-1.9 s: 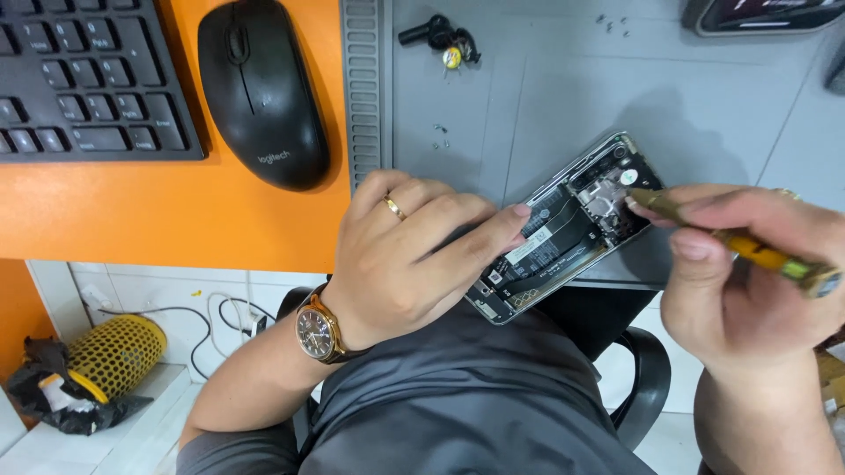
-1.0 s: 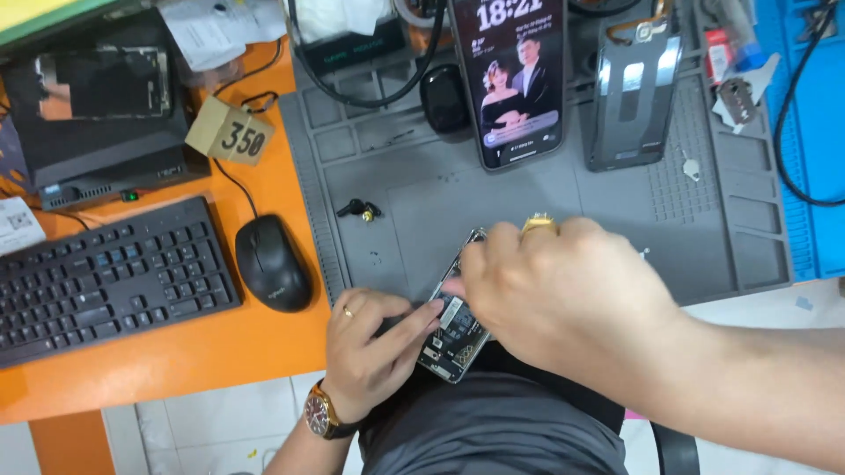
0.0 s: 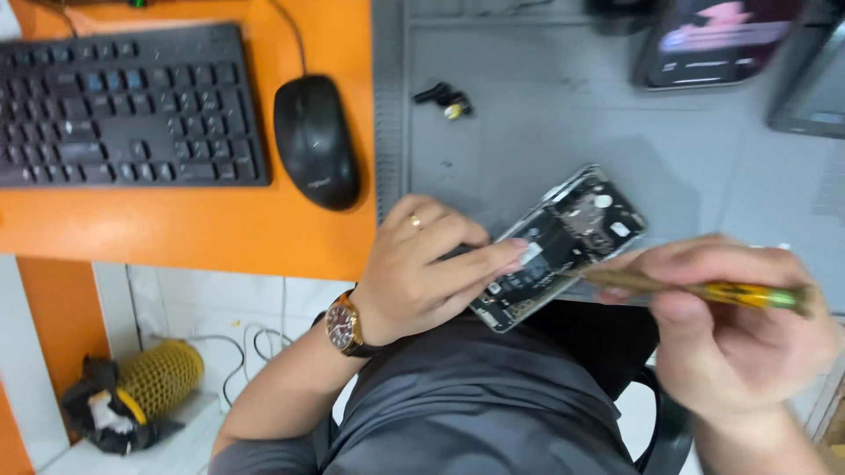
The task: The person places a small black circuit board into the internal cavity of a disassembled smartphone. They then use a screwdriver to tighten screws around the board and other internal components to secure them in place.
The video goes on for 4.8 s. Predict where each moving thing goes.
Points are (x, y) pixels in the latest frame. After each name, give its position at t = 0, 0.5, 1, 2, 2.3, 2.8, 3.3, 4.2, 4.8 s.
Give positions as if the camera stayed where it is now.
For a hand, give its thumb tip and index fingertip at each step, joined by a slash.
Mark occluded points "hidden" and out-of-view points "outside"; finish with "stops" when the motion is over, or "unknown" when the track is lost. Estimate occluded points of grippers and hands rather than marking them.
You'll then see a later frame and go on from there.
brass and yellow precision screwdriver: (693, 290) (629, 282) (631, 280) (642, 216) (646, 176) (615, 188) (613, 194) (609, 206) (550, 266)
left hand: (511, 259)/(520, 247) (508, 261)/(519, 245) (519, 263)/(520, 243) (507, 282)/(475, 256) (467, 263)/(443, 265) (488, 253)/(484, 243) (487, 241)/(489, 241) (496, 236)/(480, 241) (499, 238)/(486, 238)
right hand: (662, 291)/(661, 265) (617, 287)/(626, 260) (610, 283)/(622, 257) (612, 223)/(602, 173) (592, 204)/(697, 183) (606, 209)/(694, 211) unknown

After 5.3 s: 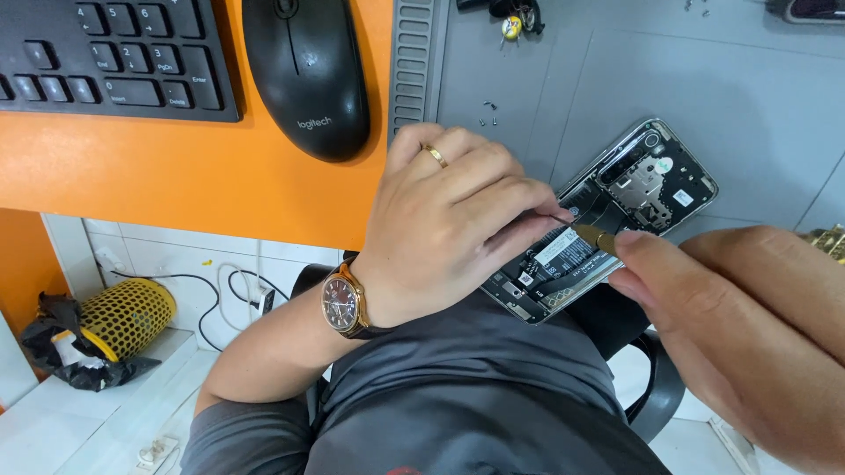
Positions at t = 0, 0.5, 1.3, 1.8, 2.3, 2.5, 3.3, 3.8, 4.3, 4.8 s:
brass and yellow precision screwdriver: (648, 239) (675, 228) (698, 254) (672, 235) (720, 232) (702, 240) (658, 148) (775, 222) (771, 216) (773, 216)
left hand: (565, 211)/(551, 212) (587, 244)/(573, 174) (569, 224)/(580, 176) (531, 185)/(608, 187) (527, 201)/(579, 205) (535, 203)/(573, 208) (472, 209)/(459, 191) (472, 217)/(471, 192) stops

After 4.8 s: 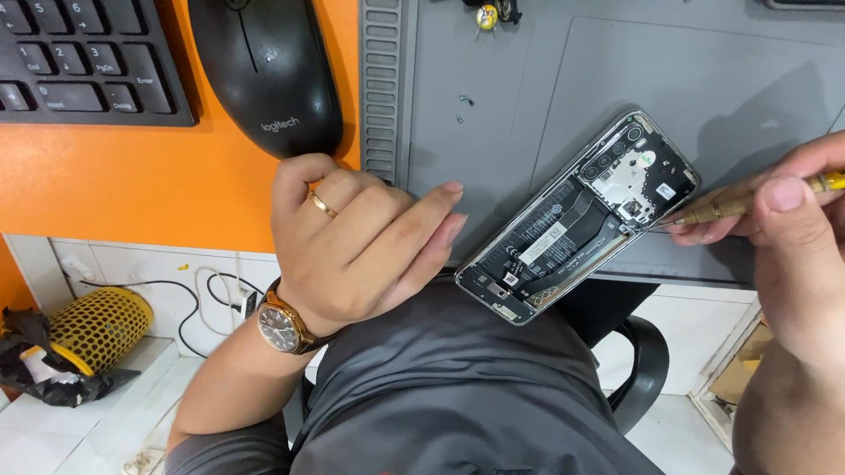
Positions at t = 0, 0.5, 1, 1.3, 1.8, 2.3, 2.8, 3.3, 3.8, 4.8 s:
brass and yellow precision screwdriver: (750, 203) (749, 209) (678, 251) (732, 269) (729, 270) (724, 261) (728, 262) (816, 217) (600, 125) (823, 169)
left hand: (454, 214)/(450, 190) (454, 214)/(450, 190) (454, 210)/(448, 188) (469, 228)/(461, 197) (497, 284)/(522, 220) (497, 273)/(525, 218) (492, 271)/(519, 219) (494, 263)/(514, 219) (503, 262)/(516, 221) (507, 273)/(532, 224)
right hand: (782, 187)/(759, 183) (774, 192)/(759, 189) (726, 336)/(709, 267) (694, 340)/(751, 290) (684, 299)/(757, 338) (678, 306)/(746, 272) (678, 309)/(708, 272) (791, 254)/(793, 262) (545, 128)/(562, 101) outside/(837, 143)

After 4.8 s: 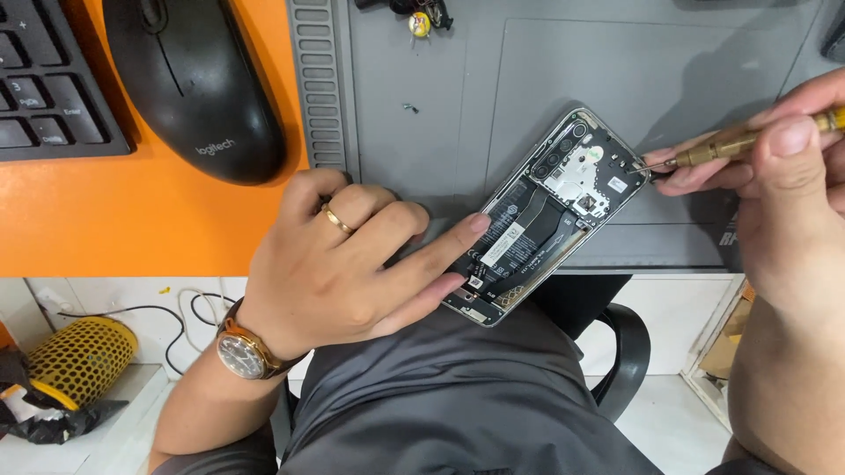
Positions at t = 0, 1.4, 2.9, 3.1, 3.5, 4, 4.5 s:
brass and yellow precision screwdriver: (746, 142) hidden hidden (665, 182) (650, 176) (701, 180) (603, 89)

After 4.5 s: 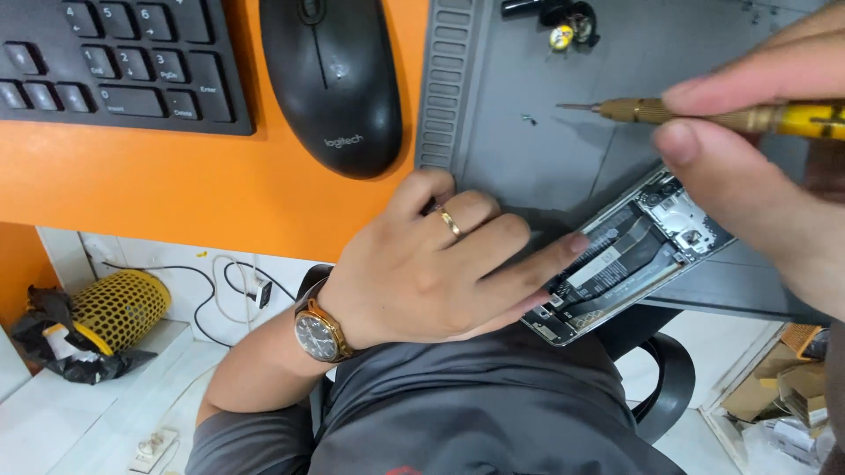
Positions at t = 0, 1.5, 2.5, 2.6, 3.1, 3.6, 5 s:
brass and yellow precision screwdriver: (733, 117) outside (824, 384) outside (835, 379) (840, 368) outside
left hand: (555, 281)/(578, 236) (733, 320)/(706, 302) (700, 273)/(677, 293) (710, 278)/(671, 288) (694, 272)/(662, 284) (696, 268)/(662, 281) (703, 289)/(673, 288)
right hand: (686, 141)/(698, 91) outside (806, 361)/(767, 362) outside/(815, 381) (804, 366)/(786, 349) outside/(806, 354) outside

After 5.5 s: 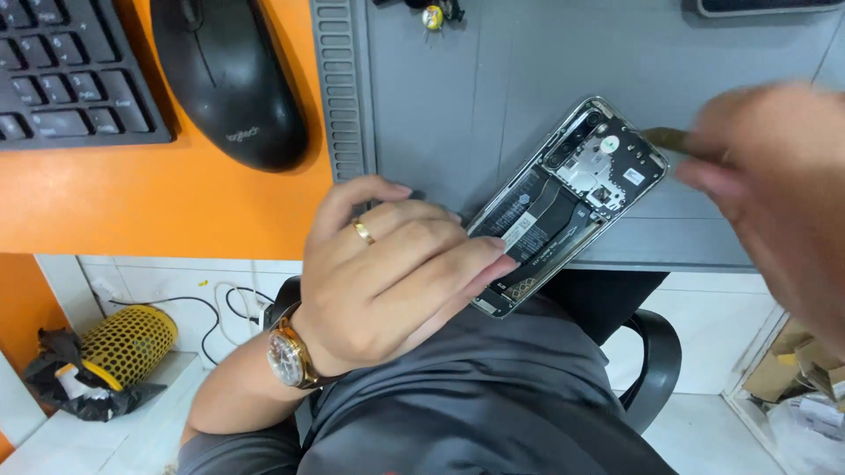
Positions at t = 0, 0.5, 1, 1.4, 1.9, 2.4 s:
brass and yellow precision screwdriver: (687, 142) (759, 145) (707, 298) (665, 326) (681, 313) (711, 258)
left hand: (513, 253)/(486, 255) (522, 277)/(493, 277) (543, 263)/(493, 268) (538, 267)/(508, 267) (568, 314)/(527, 239) (548, 257)/(512, 160)
right hand: (664, 178)/(717, 142) (728, 172)/(714, 162) (714, 341)/(715, 301) (683, 410)/(672, 321) (711, 369)/(707, 317) (703, 302)/(718, 260)

